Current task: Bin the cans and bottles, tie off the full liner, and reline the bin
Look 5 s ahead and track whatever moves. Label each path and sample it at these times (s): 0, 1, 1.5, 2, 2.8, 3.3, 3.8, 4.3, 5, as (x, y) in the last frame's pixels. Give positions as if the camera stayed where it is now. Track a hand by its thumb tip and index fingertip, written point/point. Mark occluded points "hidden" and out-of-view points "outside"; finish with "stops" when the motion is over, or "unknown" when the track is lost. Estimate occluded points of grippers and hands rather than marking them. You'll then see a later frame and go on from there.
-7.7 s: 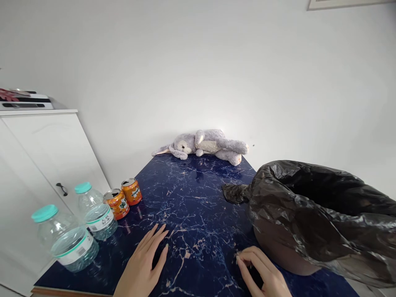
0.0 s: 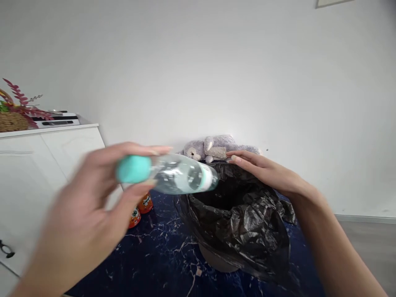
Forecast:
clear water bottle with teal cap: (173, 174) (209, 196) stops
orange soda can: (134, 216) (134, 216) (127, 218) (170, 174) (242, 200) stops
orange soda can: (145, 203) (145, 203) (145, 203) (145, 203) (146, 216) (146, 218) (142, 214) (223, 153) (232, 158)
left hand: (115, 215)/(114, 181) (150, 187)/(139, 176) (135, 211)/(127, 203) (184, 191)/(161, 138) unknown
right hand: (232, 159)/(223, 155) (226, 169)/(222, 164) (226, 169)/(224, 161) (226, 167)/(223, 162) (230, 158)/(224, 159) (229, 158)/(223, 160) (227, 159)/(223, 161) (242, 144)/(234, 150) (256, 178)/(241, 200)

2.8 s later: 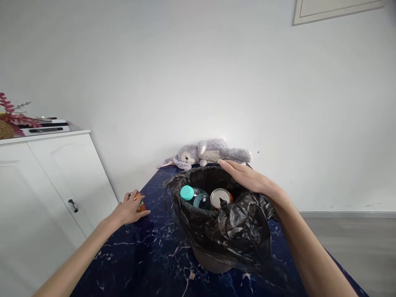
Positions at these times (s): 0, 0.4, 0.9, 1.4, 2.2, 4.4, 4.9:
black bin liner: (222, 219) (222, 219) (222, 219) (222, 219) (221, 220) hidden (216, 151)
orange soda can: (139, 221) (140, 225) (136, 220) (213, 158) (222, 162) stops
right hand: (219, 162)/(215, 163) (218, 162)/(214, 164) (217, 162)/(214, 165) (230, 149)/(224, 154) (244, 180)/(231, 202) unknown

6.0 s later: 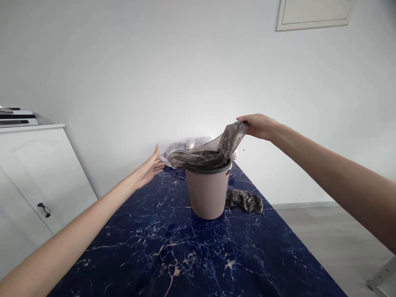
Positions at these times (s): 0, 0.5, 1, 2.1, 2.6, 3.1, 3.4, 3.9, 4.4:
black bin liner: (209, 153) (207, 155) (205, 156) (193, 110) (172, 140) (158, 199) (168, 226) (178, 244) (173, 264)
clear water bottle with teal cap: hidden hidden hidden (202, 141) (158, 178) (102, 227) (129, 259) (151, 288) hidden
clear water bottle with teal cap: hidden hidden hidden (178, 134) (139, 150) (116, 190) (133, 224) (145, 253) hidden
orange soda can: hidden hidden hidden hidden (199, 164) (178, 252) (189, 271) (196, 282) hidden
right hand: (235, 120)/(236, 119) (238, 167)/(231, 163) (211, 161)/(211, 155) unknown

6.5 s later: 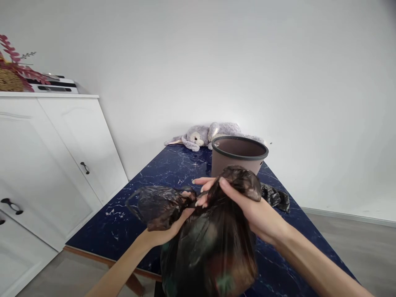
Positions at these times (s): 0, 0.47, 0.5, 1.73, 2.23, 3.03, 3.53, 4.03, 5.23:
black bin liner: (209, 243) (210, 243) (210, 244) (201, 248) (187, 247) (204, 249) (212, 235) (215, 239) (217, 241)
right hand: (218, 179)/(205, 189) (230, 179)/(230, 195) (229, 180)/(229, 197) (202, 186)/(201, 200) (180, 235)/(178, 218) (192, 199)/(184, 182) (208, 178)/(201, 174) (218, 187)/(207, 189) (231, 203)/(227, 211)

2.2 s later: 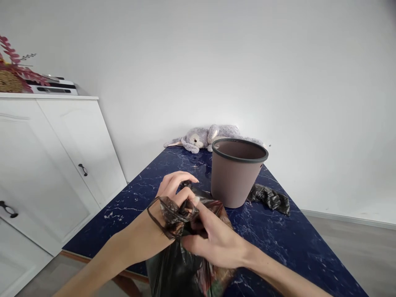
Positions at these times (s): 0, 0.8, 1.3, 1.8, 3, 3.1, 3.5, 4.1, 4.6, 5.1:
black bin liner: (189, 252) (206, 253) (213, 238) (217, 243) (218, 245) (216, 246) (210, 246) (211, 246) (212, 254) (276, 253)
left hand: (191, 202)/(189, 208) (216, 240)/(190, 172) (213, 218)/(211, 208) (211, 227)/(214, 239) (223, 194)/(216, 206) (219, 196)/(211, 208) (202, 196)/(194, 206) (185, 204)/(183, 210) (186, 220)/(185, 224) (161, 207)/(166, 215)
right hand: (181, 239)/(180, 222) (194, 202)/(186, 185) (209, 181)/(202, 176) (220, 190)/(209, 192) (233, 206)/(228, 215) (234, 212)/(228, 223) (238, 246)/(232, 254) (249, 232)/(252, 231) (215, 244)/(209, 247) (286, 234)/(281, 238)

